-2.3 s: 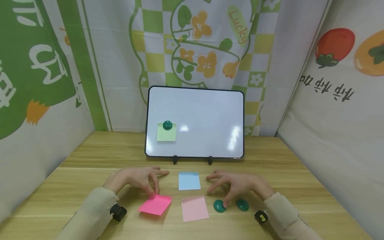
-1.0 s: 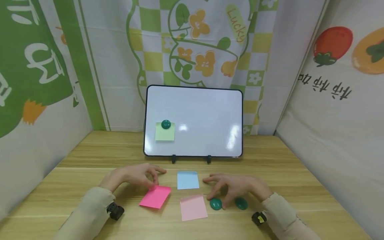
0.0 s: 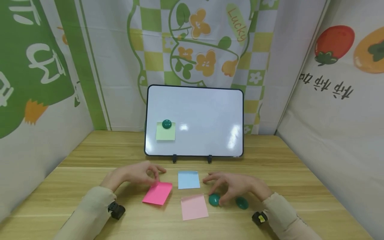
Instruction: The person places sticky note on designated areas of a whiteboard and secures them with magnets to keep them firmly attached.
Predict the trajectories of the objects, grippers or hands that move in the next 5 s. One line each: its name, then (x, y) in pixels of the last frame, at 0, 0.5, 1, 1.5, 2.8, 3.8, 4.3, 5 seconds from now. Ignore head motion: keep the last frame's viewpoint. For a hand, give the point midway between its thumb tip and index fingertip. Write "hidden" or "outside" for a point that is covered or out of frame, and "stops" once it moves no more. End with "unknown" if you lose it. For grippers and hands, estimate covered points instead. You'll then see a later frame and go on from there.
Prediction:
hot pink sticky note: (158, 193) (161, 184) (168, 175) (172, 167) (187, 144) (192, 135) (190, 133) (188, 134)
round green magnet: (215, 199) (214, 196) (213, 186) (211, 175) (203, 147) (200, 132) (198, 129) (193, 126)
left hand: (153, 182) (155, 175) (161, 165) (163, 158) (177, 136) (182, 127) (180, 125) (180, 124)
right hand: (209, 198) (208, 194) (207, 185) (206, 174) (198, 147) (195, 132) (193, 129) (188, 126)

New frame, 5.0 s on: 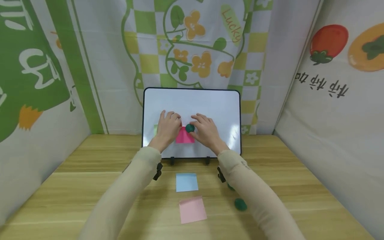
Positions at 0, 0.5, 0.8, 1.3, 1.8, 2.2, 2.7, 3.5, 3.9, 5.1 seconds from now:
left hand: (176, 126) (177, 125) (177, 125) (176, 125) (176, 125) (178, 124) (179, 129) (173, 131) (172, 135) (173, 152)
right hand: (185, 128) (182, 127) (182, 128) (181, 128) (181, 128) (182, 128) (182, 130) (186, 136) (189, 137) (202, 150)

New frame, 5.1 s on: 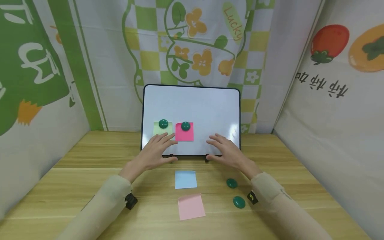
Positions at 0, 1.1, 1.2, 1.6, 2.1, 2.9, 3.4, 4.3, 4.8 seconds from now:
left hand: (173, 150) (173, 157) (173, 158) (175, 165) (176, 171) (174, 175) (173, 174) (175, 171) (178, 166)
right hand: (201, 148) (210, 160) (211, 161) (215, 166) (219, 171) (223, 176) (224, 177) (225, 181) (225, 180)

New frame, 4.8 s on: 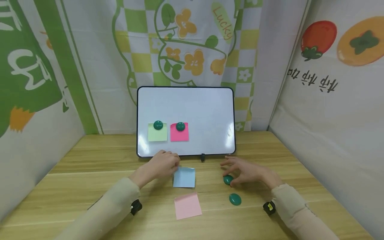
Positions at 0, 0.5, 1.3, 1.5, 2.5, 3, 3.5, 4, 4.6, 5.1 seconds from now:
light blue sticky note: (184, 177) (191, 170) (199, 157) (201, 155) (202, 140) (203, 136) (201, 133) (200, 133) stops
round green magnet: (228, 179) (226, 175) (218, 163) (216, 160) (211, 140) (208, 134) (206, 130) (203, 128) (200, 126) (198, 127)
left hand: (173, 167) (177, 160) (186, 147) (187, 145) (189, 131) (190, 127) (187, 124) stops
right hand: (220, 179) (218, 174) (211, 163) (209, 160) (204, 142) (201, 134) (199, 131) (197, 127) (194, 126) (193, 128)

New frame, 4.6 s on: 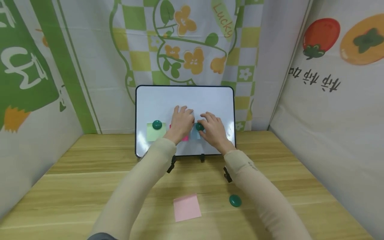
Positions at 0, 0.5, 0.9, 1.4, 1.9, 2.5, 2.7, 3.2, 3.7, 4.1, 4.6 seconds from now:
left hand: (188, 123) (189, 123) (189, 122) (188, 122) (188, 122) (187, 123) (184, 123) (178, 127) (178, 133) (176, 136) (176, 145)
right hand: (193, 126) (192, 127) (193, 126) (192, 126) (191, 126) (192, 128) (193, 128) (194, 132) (194, 135) (197, 138) (200, 143)

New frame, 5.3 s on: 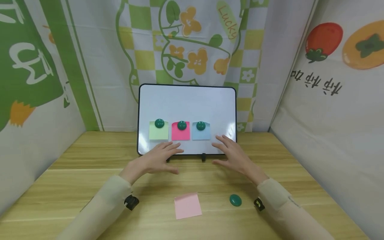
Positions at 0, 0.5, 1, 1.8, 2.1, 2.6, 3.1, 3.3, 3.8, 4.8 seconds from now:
pale pink sticky note: (188, 206) (188, 206) (188, 206) (188, 206) (188, 206) (188, 206) (188, 206) (188, 205) (187, 205) (178, 210)
right hand: (207, 152) (210, 158) (213, 171) (221, 188) (223, 191) (226, 197) (227, 198) unknown

